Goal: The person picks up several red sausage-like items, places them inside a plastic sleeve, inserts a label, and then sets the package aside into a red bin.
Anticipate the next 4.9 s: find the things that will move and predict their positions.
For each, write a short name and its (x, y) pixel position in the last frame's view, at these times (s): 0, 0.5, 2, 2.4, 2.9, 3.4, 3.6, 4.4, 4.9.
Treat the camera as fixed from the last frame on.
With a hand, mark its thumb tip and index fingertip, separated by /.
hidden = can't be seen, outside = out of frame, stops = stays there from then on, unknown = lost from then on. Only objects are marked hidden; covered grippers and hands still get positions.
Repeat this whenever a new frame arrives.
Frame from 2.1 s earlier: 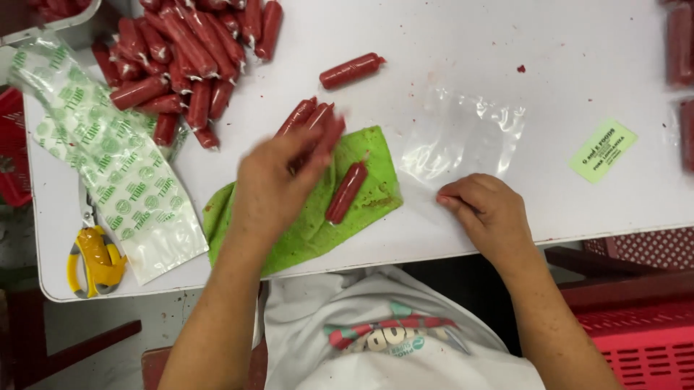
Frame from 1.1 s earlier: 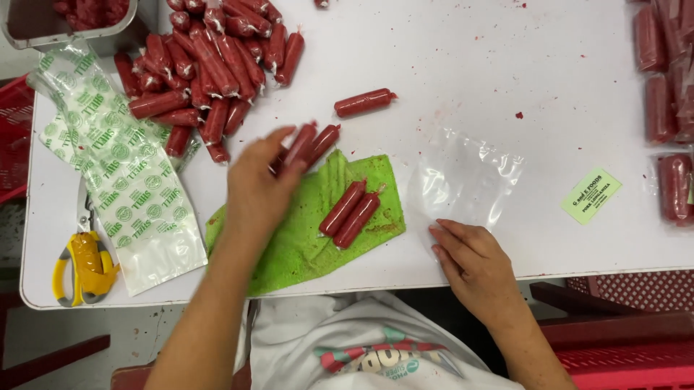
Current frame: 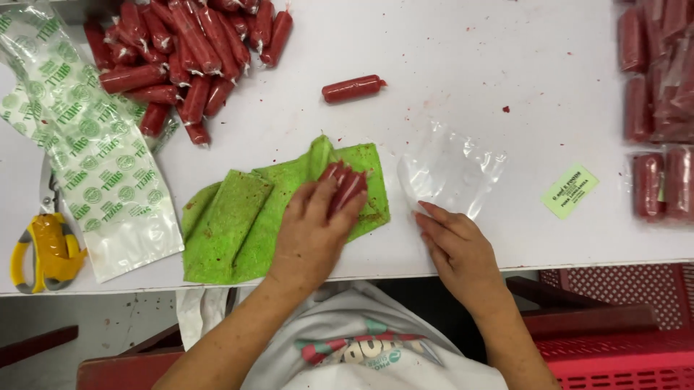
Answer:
clear plastic sleeve: (452, 173) (438, 126) (366, 202) (364, 191) (352, 205) (330, 205) (331, 202) (337, 207) (338, 205)
red wrapped sausage: (351, 193) (319, 246) (394, 212) (382, 211) (378, 230) (360, 229) (359, 226) (365, 229) (366, 229)
red wrapped sausage: (339, 186) (294, 238) (378, 200) (371, 199) (368, 218) (350, 213) (351, 209) (358, 213) (360, 212)
red wrapped sausage: (327, 181) (301, 226) (362, 196) (367, 179) (366, 190) (344, 187) (345, 185) (349, 189) (351, 188)
red wrapped sausage: (296, 166) (285, 222) (351, 187) (354, 164) (349, 175) (336, 168) (335, 166) (339, 170) (341, 170)
left hand: (349, 209)/(362, 191) (291, 271)/(319, 192) (343, 245)/(344, 187) (331, 224)/(334, 175) (364, 250)/(368, 209) (191, 93)/(198, 106) (242, 55)/(194, 16) (210, 72)/(200, 53) (298, 257)/(291, 238)
right hand: (429, 234)/(412, 217) (427, 206)/(408, 175) (337, 260)/(305, 213) (335, 262)/(302, 247) (388, 191)/(384, 168) (382, 194)/(370, 169) (383, 192)/(380, 161) (388, 195)/(381, 166) (387, 197)/(385, 160)

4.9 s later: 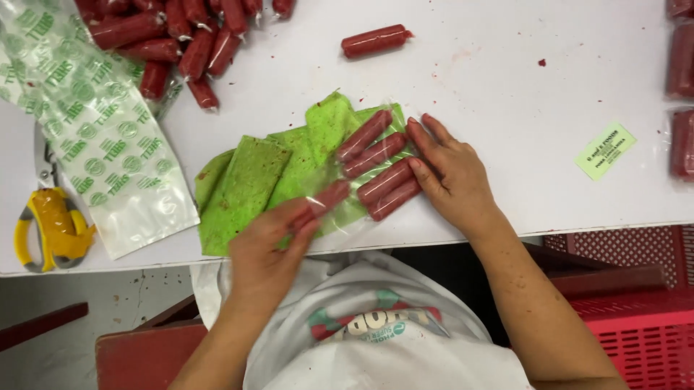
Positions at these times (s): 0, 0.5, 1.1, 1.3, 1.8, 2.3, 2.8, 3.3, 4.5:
clear plastic sleeve: (363, 173) (370, 173) (404, 149) (404, 157) (389, 174) (386, 177) (410, 171) (392, 185) (399, 185)
red wrapped sausage: (395, 198) (408, 190) (433, 173) (431, 166) (426, 151) (418, 163) (429, 162) hidden (425, 200)
red wrapped sausage: (386, 181) (403, 171) (420, 156) (417, 153) (410, 148) (403, 156) (421, 154) hidden (418, 191)
red wrapped sausage: (375, 155) (385, 143) (398, 131) (403, 128) (371, 152) (369, 148) (393, 141) hidden (409, 155)
red wrapped sausage: (364, 135) (372, 128) (387, 121) (390, 121) (355, 155) (350, 144) (367, 137) hidden (400, 132)
red wrapped sausage: (322, 203) (364, 178) (410, 144) (419, 138) (391, 149) (387, 152) (409, 146) hidden (412, 173)
left hand: (320, 230)/(313, 210) (329, 222)/(321, 205) (390, 189)/(372, 200) (362, 204)/(327, 198) (366, 234)/(354, 238) (392, 207)/(392, 178) (409, 185)/(407, 179) (319, 202)/(319, 202) (324, 212)/(313, 206)
right hand: (412, 164)/(410, 124) (446, 123)/(427, 81) (435, 128)/(415, 69) (399, 247)/(416, 162) (370, 186)/(355, 172) (416, 224)/(411, 217) (414, 237)/(410, 236) (386, 164)/(365, 138) (433, 244)/(474, 173)

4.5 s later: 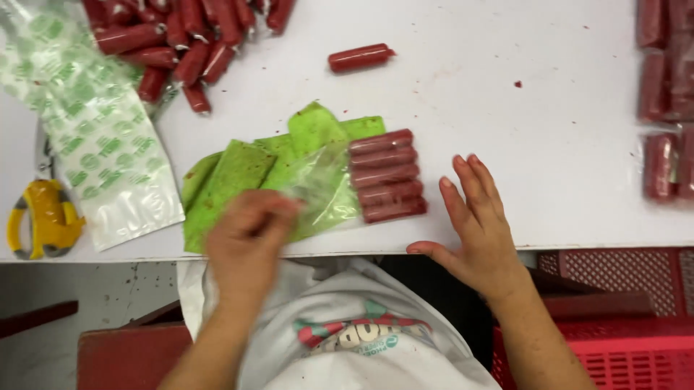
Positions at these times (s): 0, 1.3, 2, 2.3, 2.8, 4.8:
clear plastic sleeve: (363, 182) (385, 167) (360, 155) (397, 161) (397, 166) hidden
green paper label: (577, 169) (577, 169) (471, 163) (426, 161) (366, 158) hidden
left hand: (298, 207)/(289, 201) (320, 194)/(334, 203) (329, 234)/(276, 103) (356, 171)/(355, 160) (350, 172)/(317, 125) (341, 180)/(346, 169)
right hand: (404, 246)/(440, 176) (401, 130)/(379, 110) (432, 139)/(426, 140) (413, 203)/(421, 142) (428, 170)/(464, 118) (603, 171)/(609, 144)

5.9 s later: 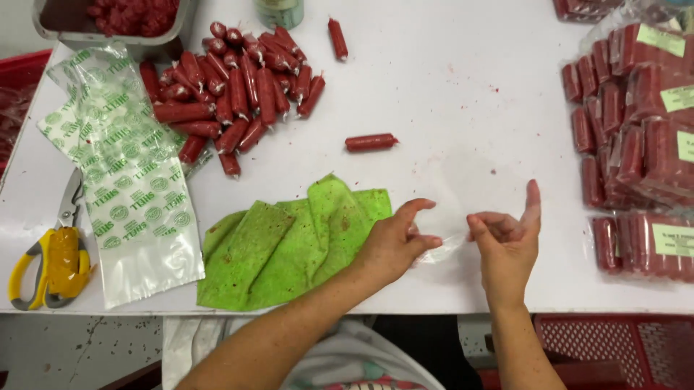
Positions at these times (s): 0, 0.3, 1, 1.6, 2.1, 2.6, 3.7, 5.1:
red wrapped sausage: (370, 142) (370, 142) (370, 142) (370, 142) (391, 208) (376, 222) (384, 204) (412, 251)
clear plastic sleeve: (455, 211) (480, 218) (472, 216) (472, 219) (478, 210) (479, 219) (484, 214) (447, 225)
red wrapped sausage: (311, 95) (310, 96) (325, 111) (310, 133) (283, 150) stops
red wrapped sausage: (337, 39) (337, 39) (353, 45) hidden hidden hidden hidden hidden
red wrapped sausage: hidden hidden hidden hidden (398, 227) (382, 248) (387, 214) (422, 261)
red wrapped sausage: hidden hidden hidden hidden hidden (347, 185) (381, 185) (403, 247)
left hand: (441, 245)/(431, 205) (327, 104)/(331, 89) (337, 51)/(358, 37) (333, 137)/(334, 112) (405, 242)/(405, 200) (349, 196)/(357, 175) (379, 226)/(402, 198) (409, 272)/(407, 238)
right hand: (470, 221)/(533, 186) (483, 225)/(535, 194) (473, 268)/(461, 259) (465, 266)/(458, 259) (455, 261)/(454, 250) (462, 274)/(451, 255) (458, 270)/(449, 252) (412, 274)/(404, 247)

